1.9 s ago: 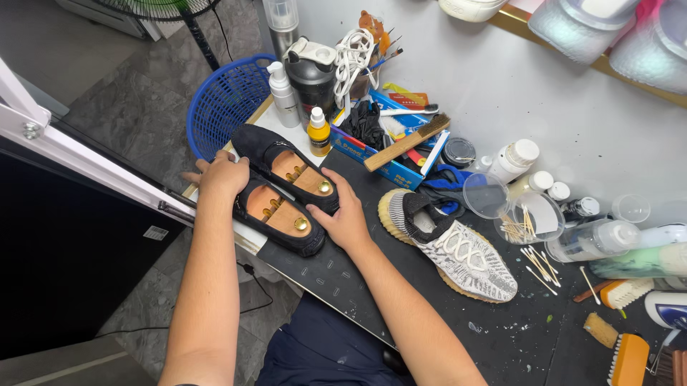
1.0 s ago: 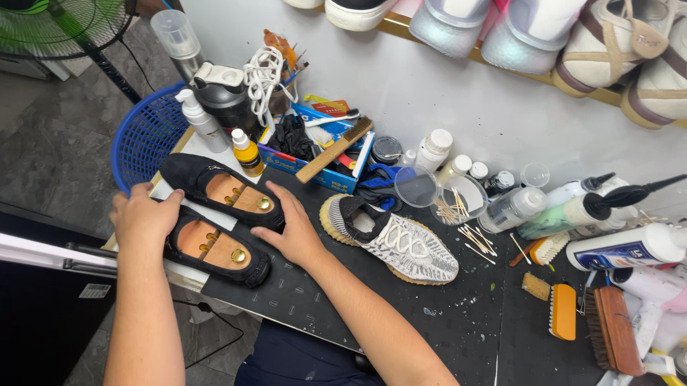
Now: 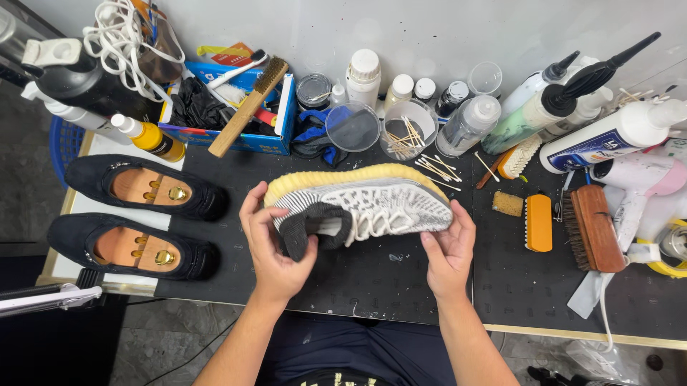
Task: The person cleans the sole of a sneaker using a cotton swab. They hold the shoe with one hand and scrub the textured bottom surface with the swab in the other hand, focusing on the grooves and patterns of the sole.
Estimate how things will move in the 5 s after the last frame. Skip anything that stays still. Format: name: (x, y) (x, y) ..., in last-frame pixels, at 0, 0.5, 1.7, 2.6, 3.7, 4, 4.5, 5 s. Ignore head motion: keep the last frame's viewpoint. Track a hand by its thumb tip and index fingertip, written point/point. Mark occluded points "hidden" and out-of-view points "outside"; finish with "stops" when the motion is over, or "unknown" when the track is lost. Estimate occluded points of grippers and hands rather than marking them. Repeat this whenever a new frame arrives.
white patterned sneaker with yellow sole: (356, 206) (358, 236) (339, 253) (334, 243) (334, 250) (334, 243) (342, 245) (343, 248)
cotton swab: hidden hidden hidden hidden hidden hidden (453, 159) (432, 160)
left hand: (313, 236)/(283, 208) (324, 297)/(302, 240) (303, 252)/(312, 262) (292, 235)/(291, 246) (367, 244)/(372, 185) (349, 222)/(366, 178) (355, 223)/(369, 178) (356, 227)/(373, 177)
right hand: (425, 235)/(450, 203) (413, 224)/(423, 192) (418, 182)/(419, 172) (417, 180)/(418, 175) (423, 185)/(425, 180) (431, 184)/(434, 181) (449, 174)/(452, 167) (440, 171)/(441, 164)

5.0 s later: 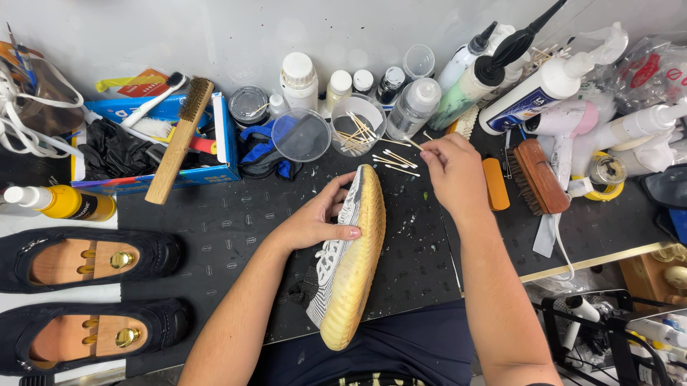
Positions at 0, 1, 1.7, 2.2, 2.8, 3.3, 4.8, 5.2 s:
white patterned sneaker with yellow sole: (349, 258) (348, 261) (347, 261) (349, 263) (352, 263) (325, 258) (324, 269) (323, 269)
cotton swab: hidden (398, 168) (437, 131) (450, 105) (430, 160) (401, 229) (359, 217) (360, 217)
left hand: (358, 236)/(359, 175) (357, 238)/(359, 178) (355, 239)/(358, 181) (356, 240)/(357, 180) (373, 241)/(375, 180) (334, 253)/(346, 168) (339, 247)/(362, 188) (340, 246)/(363, 187)
right hand: (426, 154)/(425, 146) (411, 173)/(412, 168) (457, 147)/(455, 132) (449, 107)/(453, 106) (439, 165)/(439, 165) (399, 231)/(409, 227) (360, 218)/(371, 218) (362, 216)/(374, 219)

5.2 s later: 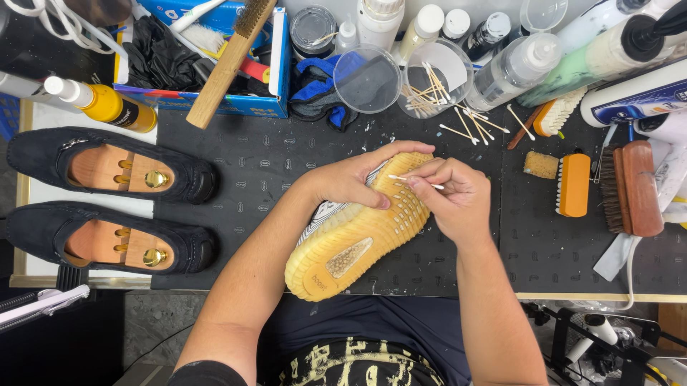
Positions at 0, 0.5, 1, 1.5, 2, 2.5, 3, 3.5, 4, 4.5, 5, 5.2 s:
white patterned sneaker with yellow sole: (360, 228) (360, 228) (359, 227) (357, 229) (356, 231) (370, 230) (372, 201) (366, 193) (360, 196) (358, 195) stops
cotton swab: (415, 181) (414, 180) (415, 179) (419, 181) (415, 179) (483, 172) (467, 164) (447, 178) (424, 191) (406, 187) (406, 187) (405, 196)
left hand: (384, 209)/(430, 148) (383, 210)/(429, 148) (383, 209)/(428, 146) (385, 207)/(431, 147) (382, 207)/(427, 146) (384, 225)/(439, 161) (398, 200)/(422, 149) (391, 196)/(376, 174) (385, 183)/(377, 169) (381, 178)/(375, 168) stops
right hand: (418, 181)/(431, 188) (413, 181)/(427, 188) (415, 180)/(429, 186) (416, 181)/(427, 185) (416, 179)/(427, 185) (491, 176)/(486, 178) (470, 174)/(467, 174) (449, 181)/(450, 179) (422, 193)/(423, 186) (398, 188)/(403, 187) (396, 183)/(402, 183) (397, 186)/(403, 190)

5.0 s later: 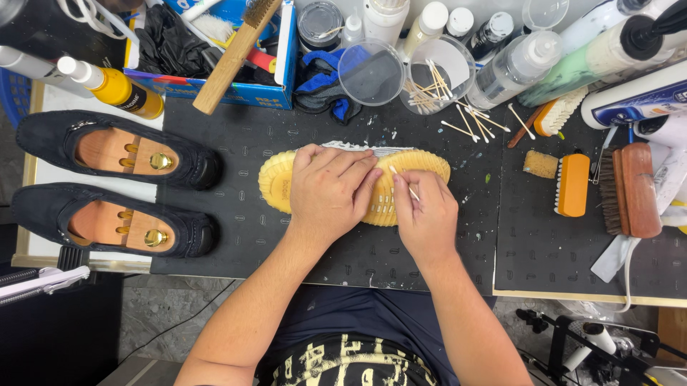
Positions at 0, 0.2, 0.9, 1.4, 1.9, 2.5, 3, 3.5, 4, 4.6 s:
white patterned sneaker with yellow sole: (354, 186) (353, 185) (354, 184) (356, 187) (363, 182) (365, 180) stops
cotton swab: (405, 182) (403, 191) (402, 174) (408, 187) (460, 196) (458, 167) (461, 170) stops
right hand: (396, 177)/(402, 178) (396, 181)/(403, 184) (396, 174)/(400, 172) (398, 181)/(404, 180) (454, 191)/(455, 190) (451, 166)/(454, 162) (454, 170)/(454, 168) (456, 168)/(458, 165) (453, 173)/(453, 170) (458, 171)/(459, 171)

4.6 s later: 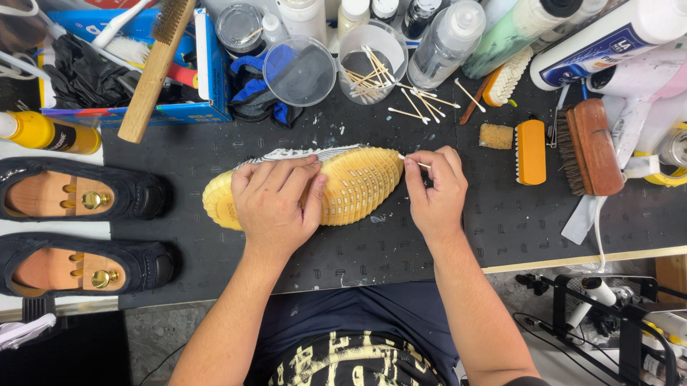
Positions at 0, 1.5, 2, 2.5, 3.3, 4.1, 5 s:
white patterned sneaker with yellow sole: (312, 188) (306, 188) (304, 188) (303, 187) (306, 183) (297, 192) (303, 188)
cotton swab: (414, 162) (394, 171) (392, 174) (386, 170) (419, 163) (373, 161) (438, 124)
left hand: (321, 174)/(315, 170) (317, 166)/(312, 164) (316, 167)/(311, 165) (316, 166)/(311, 165) (317, 160)/(315, 157) (304, 168)/(311, 164) (308, 164)/(312, 160)
right hand: (408, 161)/(410, 161) (390, 169)/(390, 166) (388, 172)/(388, 169) (385, 170)/(385, 167) (425, 171)/(421, 165) (381, 164)/(378, 156) (441, 129)/(446, 121)

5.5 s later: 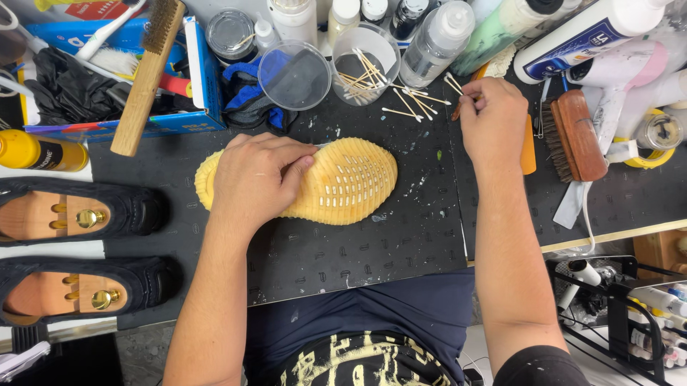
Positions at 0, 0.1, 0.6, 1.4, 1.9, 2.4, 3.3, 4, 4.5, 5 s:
cotton swab: hidden hidden hidden (437, 110) (500, 30) (489, 27) (410, 138) (368, 184) (344, 191) (338, 187)
right hand: (465, 98)/(467, 93) (461, 96)/(463, 91) (455, 79)/(458, 74) (446, 124)/(454, 119) (518, 41)/(512, 34) (496, 34)/(498, 33) (412, 139)/(422, 142) (366, 185)/(375, 188) (339, 188)/(355, 196) (332, 186)/(349, 197)

